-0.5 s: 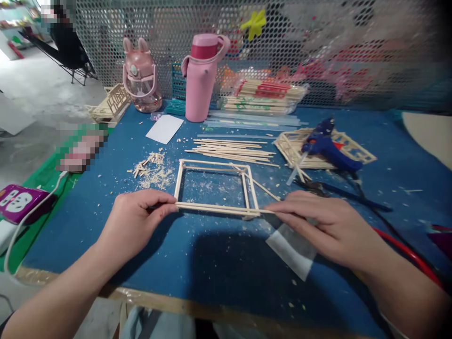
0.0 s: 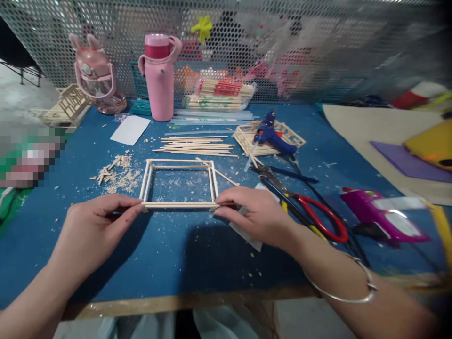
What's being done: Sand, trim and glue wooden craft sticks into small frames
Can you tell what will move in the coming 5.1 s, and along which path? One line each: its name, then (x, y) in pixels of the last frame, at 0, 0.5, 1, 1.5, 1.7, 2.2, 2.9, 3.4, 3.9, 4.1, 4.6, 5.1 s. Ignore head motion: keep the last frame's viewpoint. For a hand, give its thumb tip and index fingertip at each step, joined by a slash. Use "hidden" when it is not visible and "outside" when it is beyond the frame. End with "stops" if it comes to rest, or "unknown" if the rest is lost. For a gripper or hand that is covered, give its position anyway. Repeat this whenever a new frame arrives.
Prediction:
thin wooden stick: (192, 204) (190, 201) (188, 199) (191, 200) (191, 201) (197, 202) (181, 211) (189, 200) (245, 236) (249, 249) (190, 178) (188, 172)
blue-handled cutting pliers: (282, 176) (282, 176) (282, 176) (282, 176) (282, 176) (282, 176) (282, 176) (288, 177) (298, 141) (256, 158) (327, 149) (235, 196)
left hand: (139, 207)/(140, 204) (140, 206)/(139, 203) (143, 204)/(140, 199) (140, 204)/(139, 201) (141, 205)/(140, 202) (187, 210)/(189, 189) (215, 206)/(214, 210) (201, 197)/(205, 203) (238, 237)/(241, 254) (246, 252)/(254, 262) (200, 187)/(213, 200) (191, 176)/(195, 191)
right hand: (218, 205)/(217, 207) (217, 199)/(214, 202) (219, 198)/(211, 202) (223, 199)/(217, 200) (224, 199)/(221, 202) (232, 200)/(221, 201) (239, 209)/(228, 199) (289, 199)/(291, 202) (363, 169)/(341, 177) (304, 204)/(281, 214) (292, 223)/(271, 144) (266, 231)/(225, 179)

